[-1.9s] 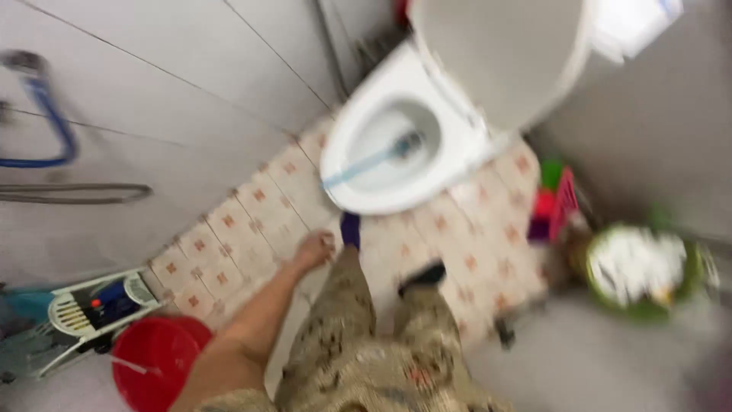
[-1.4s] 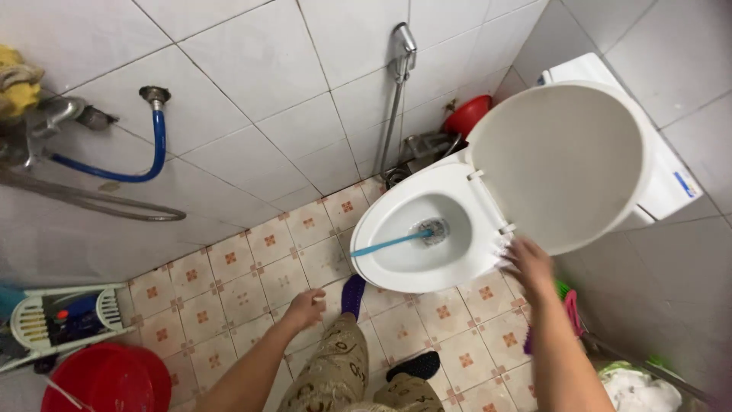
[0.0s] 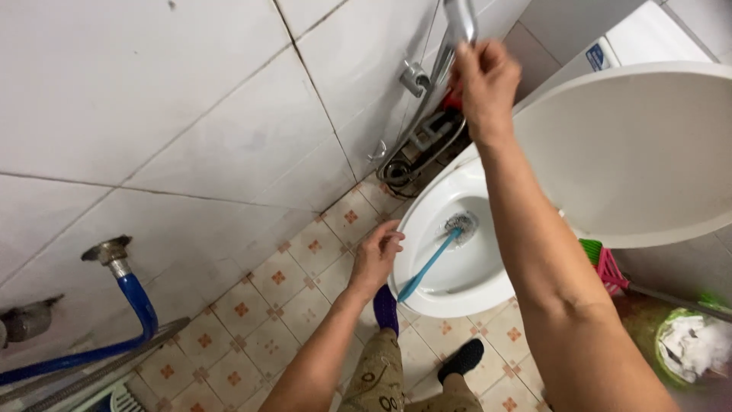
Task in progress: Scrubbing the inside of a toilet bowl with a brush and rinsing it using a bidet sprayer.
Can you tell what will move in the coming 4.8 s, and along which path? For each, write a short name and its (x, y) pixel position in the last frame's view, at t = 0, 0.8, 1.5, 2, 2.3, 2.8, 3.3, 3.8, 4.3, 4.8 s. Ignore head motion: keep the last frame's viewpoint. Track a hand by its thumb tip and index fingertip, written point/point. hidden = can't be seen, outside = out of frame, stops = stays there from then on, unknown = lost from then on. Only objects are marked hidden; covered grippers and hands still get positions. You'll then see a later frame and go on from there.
chrome bidet sprayer with hose: (464, 40) (513, 248) (543, 254) (548, 254) (549, 255) (547, 244) (553, 261) (563, 282) (582, 295) (551, 260)
left hand: (396, 236)/(397, 220) (469, 269)/(461, 266) (471, 272)/(468, 272) (480, 277)/(476, 278) (478, 275)/(475, 276) (476, 273)/(473, 273) (479, 278)/(475, 279) (487, 290)/(484, 288) (493, 293)/(493, 287) (469, 284)/(470, 277)
right hand: (460, 46)/(463, 62) (519, 226)/(499, 231) (568, 235)/(536, 243) (577, 232)/(543, 244) (578, 233)/(544, 244) (572, 222)/(539, 236) (579, 242)/(545, 252) (593, 267)/(556, 273) (619, 281)/(578, 284) (578, 240)/(542, 252)

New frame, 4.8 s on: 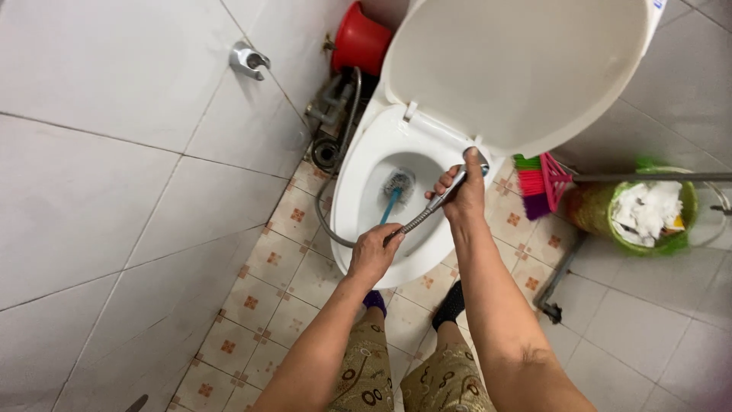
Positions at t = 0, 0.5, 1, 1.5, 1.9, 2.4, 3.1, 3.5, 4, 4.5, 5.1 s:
blue-handled toilet brush: (388, 211) (388, 211) (388, 211) (388, 211) (388, 211) (388, 211) (388, 211) (388, 211) (388, 211) (388, 211) (370, 221)
chrome bidet sprayer with hose: (460, 177) (434, 174) (426, 185) (463, 215) (492, 261) (503, 296) (456, 291) (415, 266) (424, 253) (405, 242) (407, 266)
left hand: (402, 234)/(402, 226) (387, 235)/(387, 228) (381, 245)/(382, 238) (394, 261)/(395, 252) (412, 289)/(413, 279) (427, 330)/(427, 318) (390, 334)/(390, 321) (366, 325)/(367, 312) (366, 308)/(365, 291) (355, 300)/(354, 285) (351, 282)/(349, 278)
right hand: (476, 146)/(451, 172) (443, 138)/(424, 167) (431, 153)/(415, 180) (480, 190)/(453, 210) (511, 237)/(481, 251) (524, 274)/(494, 288) (470, 269)/(447, 285) (422, 242)/(407, 263) (436, 231)/(416, 248) (413, 218)/(397, 238) (412, 239)/(399, 261)

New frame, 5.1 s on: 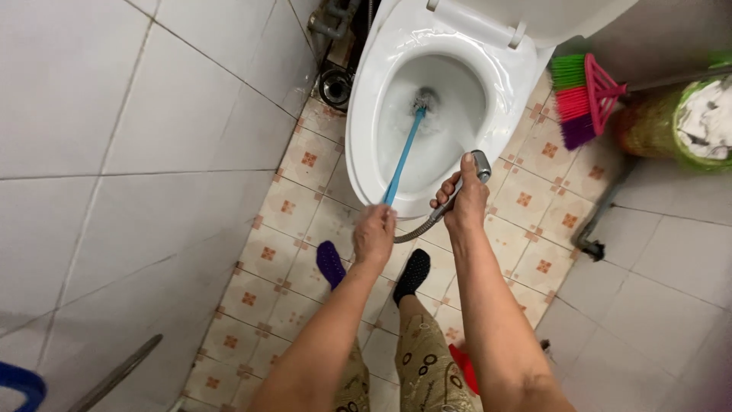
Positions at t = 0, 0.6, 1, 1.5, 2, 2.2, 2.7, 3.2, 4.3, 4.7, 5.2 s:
blue-handled toilet brush: (406, 152) (394, 148) (390, 147) (387, 151) (385, 150) (384, 150) (389, 150) (385, 165) (435, 130) (414, 178) (413, 173)
chrome bidet sprayer with hose: (462, 184) (450, 199) (428, 195) (449, 194) (458, 184) (447, 196) (436, 196) (468, 169) (518, 183) (529, 181) (534, 181)
left hand: (393, 211)/(390, 207) (381, 175)/(380, 169) (376, 166)/(375, 157) (370, 169)/(370, 159) (364, 176)/(366, 168) (364, 173)/(366, 165) (367, 182)/(368, 173) (372, 206)/(372, 197) (429, 165)/(427, 143) (394, 202)/(401, 188) (393, 212)/(400, 187)
right hand: (469, 151)/(452, 179) (447, 170)/(437, 196) (429, 169)/(419, 195) (427, 171)/(436, 192) (440, 169)/(444, 182) (440, 169)/(436, 191) (432, 171)/(431, 193) (444, 159)/(458, 179) (520, 158)/(507, 183) (533, 156)/(517, 179) (542, 156)/(523, 177)

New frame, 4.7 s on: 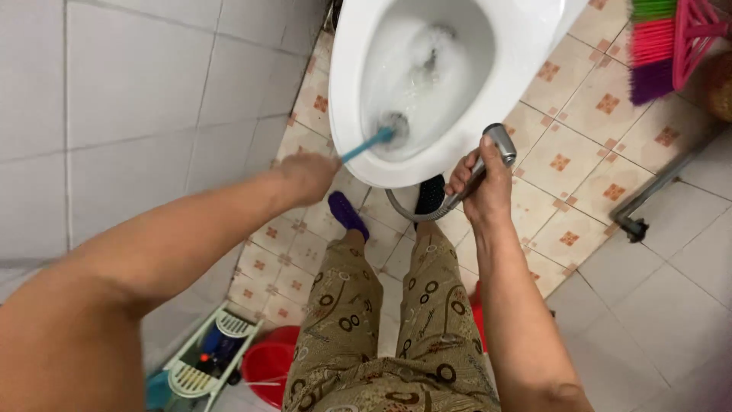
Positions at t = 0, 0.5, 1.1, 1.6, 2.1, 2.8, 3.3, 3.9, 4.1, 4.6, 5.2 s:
blue-handled toilet brush: (355, 151) (355, 145) (349, 143) (352, 65) (397, 87) (358, 67) (426, 109) (425, 112) (407, 128) (381, 185) (375, 173)
chrome bidet sprayer with hose: (479, 166) (482, 167) (467, 174) (478, 181) (480, 176) (475, 177) (468, 176) (461, 159) (460, 140) (461, 84) (481, 80)
left hand: (320, 181)/(337, 163) (321, 191)/(338, 161) (313, 181)/(334, 149) (326, 116)/(332, 95) (373, 140)/(376, 110) (341, 115)/(345, 90) (418, 153)/(422, 122) (414, 156)/(423, 118) (391, 184)/(409, 147) (369, 222)/(379, 193) (364, 208)/(376, 180)
right hand: (487, 135)/(467, 162) (495, 136)/(471, 161) (480, 144)/(456, 169) (490, 153)/(465, 177) (485, 152)/(460, 176) (484, 150)/(459, 174) (476, 147)/(453, 171) (466, 122)/(449, 152) (463, 106)/(449, 140) (423, 73)/(452, 109) (458, 69)/(471, 86)

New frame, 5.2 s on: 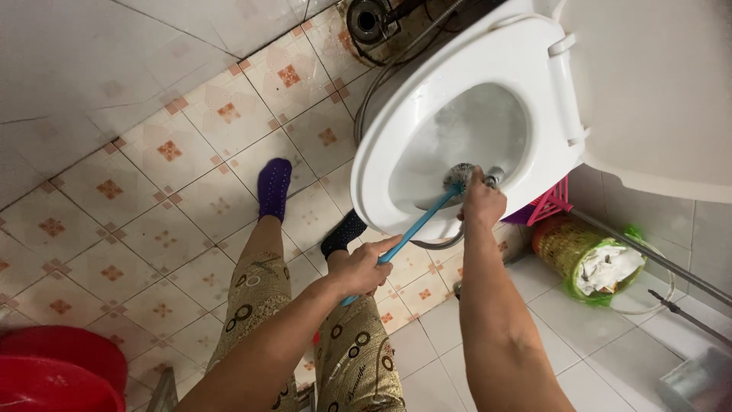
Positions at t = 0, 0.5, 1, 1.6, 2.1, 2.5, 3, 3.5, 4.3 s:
blue-handled toilet brush: (407, 236) (410, 236) (415, 225) (463, 229) (450, 226) (437, 222) (447, 215) (432, 225) (419, 218)
chrome bidet sprayer with hose: (485, 192) (483, 175) (505, 184) (486, 271) (486, 266) (491, 246) (488, 252) (487, 262) (487, 263)
left hand: (385, 265)/(399, 239) (389, 263)/(402, 237) (393, 260)/(406, 233) (428, 275)/(446, 242) (407, 257)/(432, 234) (402, 249)/(419, 229) (414, 233)/(422, 231) (397, 237)/(406, 233) (400, 218)/(399, 212)
right hand: (476, 175)/(471, 189) (465, 163)/(478, 181) (493, 161)/(477, 194) (489, 249)/(468, 264) (494, 246)/(474, 257) (514, 239)/(475, 240) (512, 238)/(475, 243) (512, 248)/(475, 250) (508, 249)/(478, 251)

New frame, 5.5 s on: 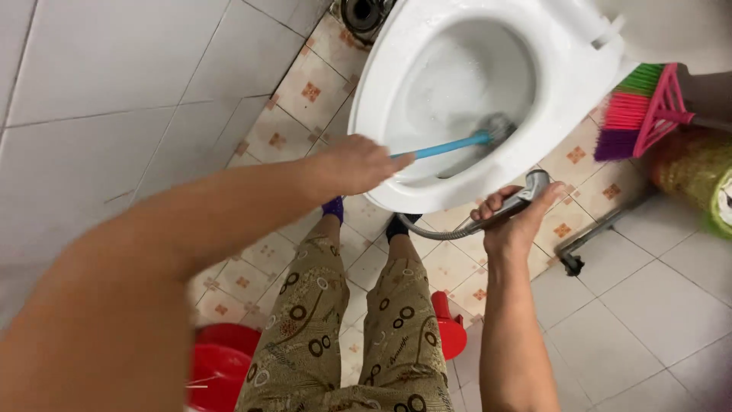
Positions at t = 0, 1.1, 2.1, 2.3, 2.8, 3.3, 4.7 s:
blue-handled toilet brush: (429, 151) (391, 174) (440, 97) (443, 109) (429, 128) (388, 179) (325, 176)
chrome bidet sprayer with hose: (517, 200) (520, 204) (560, 216) (567, 222) (570, 227) (529, 199) (453, 59)
left hand: (400, 162)/(380, 168) (331, 189)/(375, 176) (439, 137)/(425, 112) (452, 136)/(435, 113) (440, 143)/(424, 125) (396, 202)/(380, 182) (309, 219)/(314, 193)
right hand: (569, 190)/(506, 191) (567, 200)/(505, 196) (604, 212)/(546, 202) (613, 216)/(552, 206) (609, 219)/(555, 210) (567, 180)/(516, 189) (504, 50)/(449, 59)

